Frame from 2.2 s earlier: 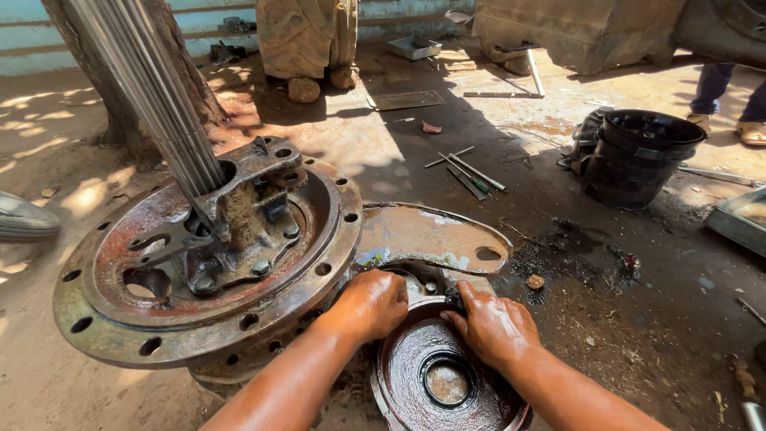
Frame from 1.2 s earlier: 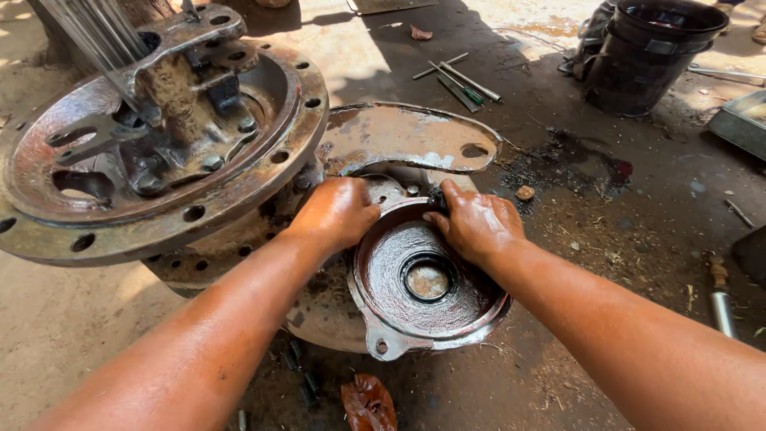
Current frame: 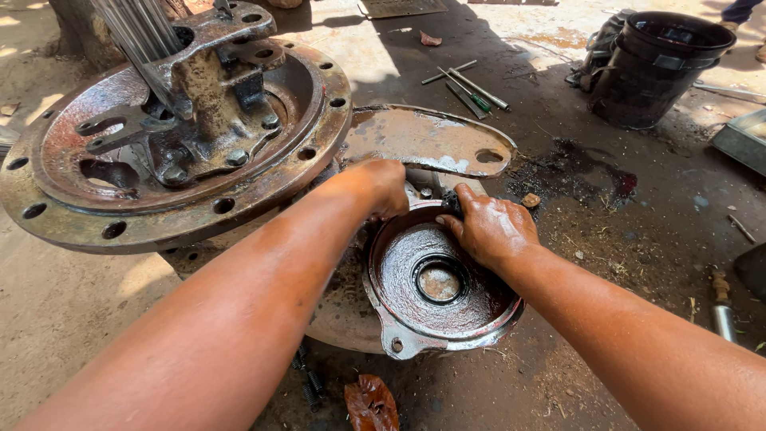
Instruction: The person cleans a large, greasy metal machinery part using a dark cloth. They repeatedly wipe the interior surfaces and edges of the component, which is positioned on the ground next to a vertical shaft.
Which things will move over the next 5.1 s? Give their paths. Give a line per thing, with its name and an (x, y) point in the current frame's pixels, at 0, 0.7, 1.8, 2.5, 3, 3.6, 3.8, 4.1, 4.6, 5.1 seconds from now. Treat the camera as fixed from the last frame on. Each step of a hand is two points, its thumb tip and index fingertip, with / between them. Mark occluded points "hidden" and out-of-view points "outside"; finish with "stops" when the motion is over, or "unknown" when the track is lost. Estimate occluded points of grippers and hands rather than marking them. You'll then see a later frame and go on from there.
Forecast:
dark greasy cloth: (451, 205) (449, 204) (452, 205) (448, 206) (446, 206) (445, 205) (449, 213) (453, 212) (432, 244) (465, 257)
left hand: (394, 209)/(385, 208) (384, 216)/(374, 214) (380, 223)/(381, 214) (380, 224)/(379, 223) (374, 226)/(375, 223) (384, 216)/(377, 214) (407, 224)/(394, 206) (411, 227)/(414, 206) (413, 222)/(414, 201) (414, 216)/(415, 196)
right hand: (439, 219)/(463, 203) (440, 218)/(462, 196) (441, 218)/(461, 193) (440, 219)/(459, 196) (438, 220)/(457, 196) (438, 221)/(456, 196) (436, 226)/(455, 199) (447, 223)/(459, 201) (445, 254)/(442, 217) (492, 280)/(498, 275)

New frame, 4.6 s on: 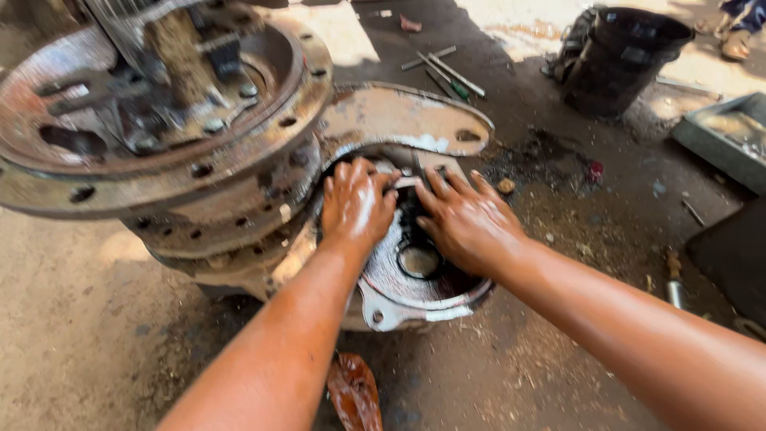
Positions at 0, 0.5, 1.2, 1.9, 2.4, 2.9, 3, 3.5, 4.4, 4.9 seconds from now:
dark greasy cloth: (413, 215) (444, 229) (470, 253) (449, 290) (481, 213) (475, 205) (489, 213) (502, 241) (487, 222) (498, 234)
right hand: (425, 225)/(423, 189) (469, 251)/(475, 247) (472, 231)/(455, 225) (461, 320)/(449, 292) (498, 237)/(503, 237) (508, 223)/(510, 218) (510, 258)/(509, 249) (521, 245)/(512, 218) (491, 205)/(488, 195) (464, 188)/(472, 190)

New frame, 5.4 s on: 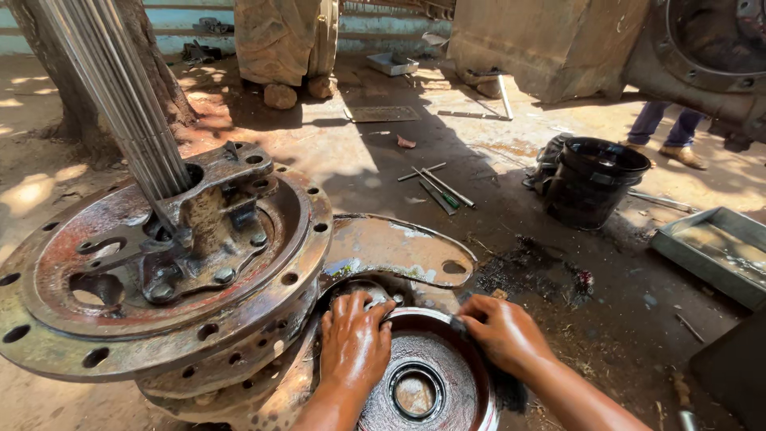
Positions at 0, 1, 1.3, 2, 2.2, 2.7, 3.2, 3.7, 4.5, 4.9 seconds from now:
dark greasy cloth: (500, 377) (499, 367) (500, 373) (501, 364) (507, 370) outside outside outside outside outside
right hand: (461, 318)/(465, 316) (449, 313)/(458, 315) (470, 325)/(477, 314) (454, 315)/(467, 314) (495, 380)/(508, 378) outside outside outside outside outside

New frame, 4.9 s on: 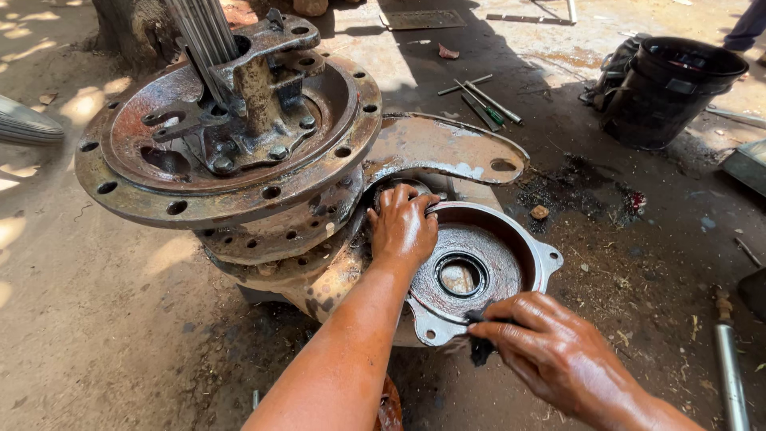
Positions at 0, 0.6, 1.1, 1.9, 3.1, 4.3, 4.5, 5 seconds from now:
round metal housing cover: (461, 272) (471, 261) (464, 262) (468, 267) (462, 265) (456, 251) (456, 248) (489, 225)
dark greasy cloth: (481, 338) (428, 285) (479, 303) (480, 245) (439, 213) (487, 219) (490, 217) (544, 143)
left hand: (433, 220)/(435, 199) (434, 213)/(435, 197) (432, 213)/(434, 197) (433, 216)/(436, 197) (431, 219)/(435, 198) (469, 297)/(463, 283) (468, 301)/(461, 294) (485, 173)/(448, 192)
right hand: (495, 347)/(474, 329) (431, 301)/(441, 301) (465, 347)/(485, 312) (487, 232)/(496, 235) (461, 207)/(454, 193) (498, 216)/(504, 195) (506, 207)/(508, 194) (571, 146)/(562, 138)

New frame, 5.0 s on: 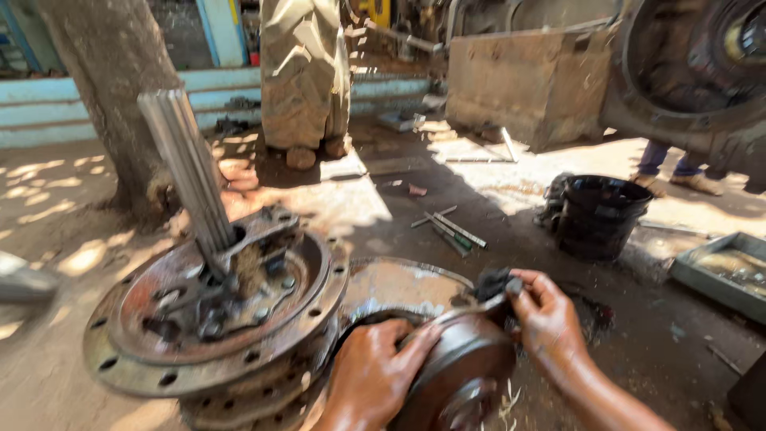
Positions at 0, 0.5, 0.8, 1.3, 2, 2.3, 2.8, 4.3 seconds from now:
round metal housing cover: (457, 371) (446, 357) (431, 342) (428, 343) (455, 356) (451, 351) (398, 370) (408, 388)
dark greasy cloth: (494, 286) (506, 291) (449, 311) (450, 291) (511, 332) (499, 279) (396, 313) (426, 332)
left hand: (439, 330)/(414, 344) (454, 329)/(424, 340) (432, 292)/(408, 314) (422, 273)/(400, 296) (473, 321)/(431, 337) (413, 304)/(399, 348) (338, 358)/(350, 375) (416, 350)/(413, 331)
right hand: (516, 289)/(508, 281) (514, 295)/(516, 281) (459, 323)/(469, 297) (458, 296)/(463, 292) (506, 336)/(488, 344) (499, 298)/(496, 302) (406, 331)/(412, 314) (433, 347)/(419, 317)

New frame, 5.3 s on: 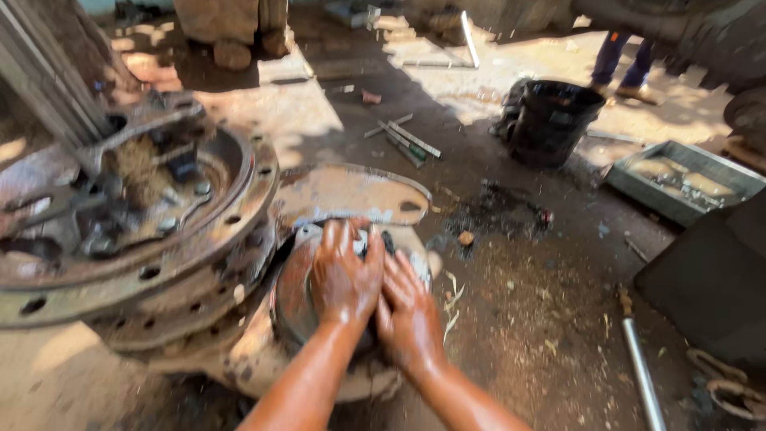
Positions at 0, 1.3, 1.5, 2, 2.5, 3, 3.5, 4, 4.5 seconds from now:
dark greasy cloth: (385, 245) (421, 259) (432, 300) (425, 293) (430, 326) (385, 378) (401, 274) (405, 300) (401, 291)
left hand: (378, 242)/(367, 231) (387, 265)/(375, 236) (387, 265)/(375, 237) (389, 263)/(376, 235) (388, 259)/(377, 229) (387, 263)/(378, 232) (379, 256)/(378, 242) (374, 255)/(374, 235) (374, 256)/(374, 235)
right hand: (374, 289)/(374, 260) (416, 266)/(417, 256) (420, 290)/(423, 279) (419, 295)/(424, 282) (418, 310)/(424, 304) (374, 376)/(381, 367) (405, 310)/(409, 288) (400, 311)/(405, 302) (397, 308)/(402, 295)

